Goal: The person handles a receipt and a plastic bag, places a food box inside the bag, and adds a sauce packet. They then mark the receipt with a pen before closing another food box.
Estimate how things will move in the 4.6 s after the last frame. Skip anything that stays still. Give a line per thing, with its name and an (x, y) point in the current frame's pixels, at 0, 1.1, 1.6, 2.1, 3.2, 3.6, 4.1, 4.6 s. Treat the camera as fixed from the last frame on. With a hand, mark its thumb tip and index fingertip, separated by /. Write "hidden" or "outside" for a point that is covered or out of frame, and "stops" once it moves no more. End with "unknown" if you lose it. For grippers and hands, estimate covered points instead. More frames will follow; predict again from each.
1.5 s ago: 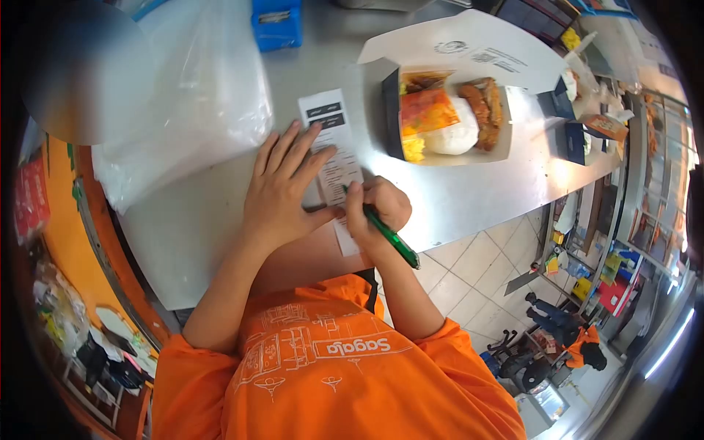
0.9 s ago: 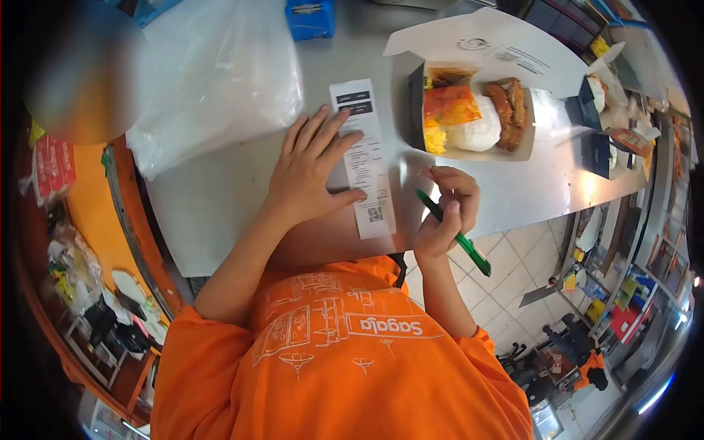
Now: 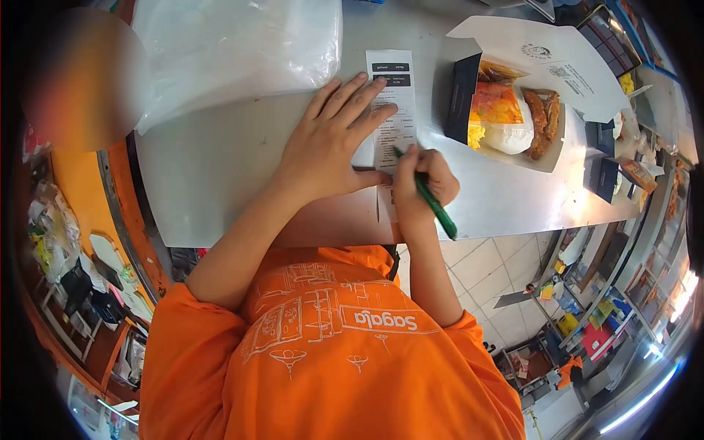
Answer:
green pen: (427, 194) (423, 201) (440, 209) (443, 204) (495, 243) (617, 191) (588, 182) (579, 200)
orange Mang Katsu food box with sauce packet: (508, 115) (508, 115) (508, 115) (508, 115) (508, 115) (508, 115) (496, 95) (474, 91)
orange Mang Katsu food box: (608, 132) (608, 132) (608, 132) (608, 132) (608, 132) (608, 132) (587, 143) (565, 165)
left hand: (381, 169)/(393, 110) (382, 173)/(394, 111) (382, 177)/(393, 111) (382, 179)/(394, 111) (385, 177)/(399, 111) (469, 156)/(489, 104) (459, 129)/(450, 118) (429, 136)/(415, 122)
right hand: (402, 148)/(411, 173) (406, 155)/(412, 182) (430, 162)/(429, 189) (433, 157)/(433, 186) (494, 206)/(501, 196) (601, 169)/(603, 168) (576, 169)/(577, 171) (558, 186)/(565, 180)

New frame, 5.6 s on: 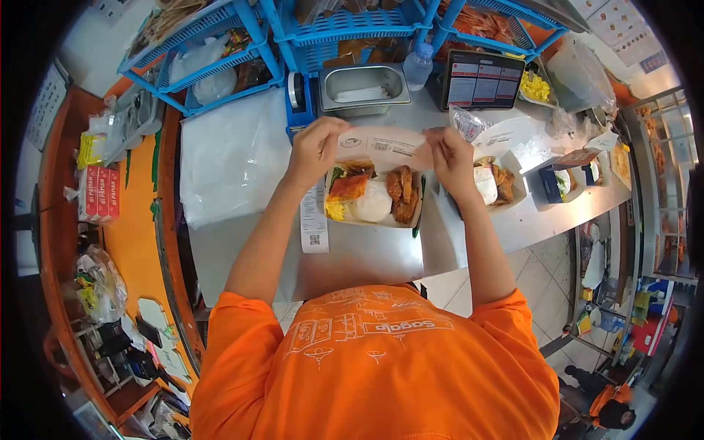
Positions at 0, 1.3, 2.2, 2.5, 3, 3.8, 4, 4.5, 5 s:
orange Mang Katsu food box with sauce packet: (373, 192) (373, 200) (373, 217) (375, 217) (368, 216) (373, 215) (271, 230) (219, 249) (219, 249)
orange Mang Katsu food box: (488, 184) (488, 184) (488, 184) (488, 184) (488, 184) (479, 184) (475, 182) (462, 196) (412, 208)
left hand: (340, 130)/(344, 129) (339, 223)/(340, 199) (367, 250)/(373, 221) (368, 250)/(372, 233) (373, 246)/(374, 241) (376, 251)/(391, 180) (279, 271)/(259, 183) (287, 263)/(258, 190) (412, 142)/(416, 102)
right hand: (434, 141)/(430, 135) (406, 228)/(414, 201) (296, 119)/(298, 125) (318, 148)/(323, 147) (389, 251)/(433, 229) (528, 164)/(533, 162) (518, 165)/(511, 171) (509, 194)/(504, 198) (495, 165)/(516, 154)

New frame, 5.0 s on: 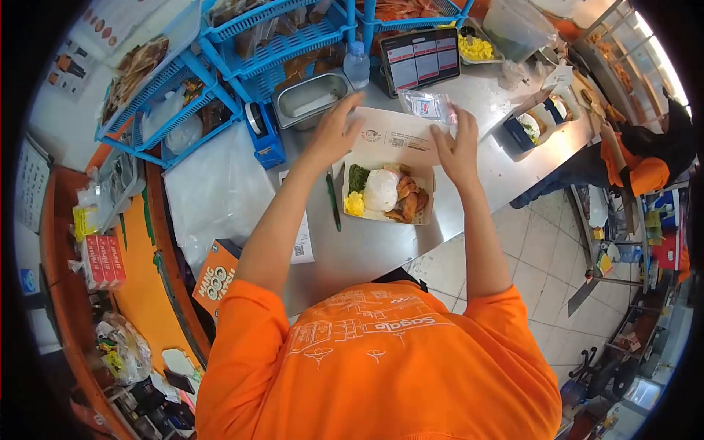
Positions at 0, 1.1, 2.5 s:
left hand: (364, 131)/(357, 94) (354, 190)/(344, 194) (361, 199)/(356, 181)
right hand: (446, 126)/(464, 110) (430, 183)/(433, 189) (421, 206)/(423, 186)

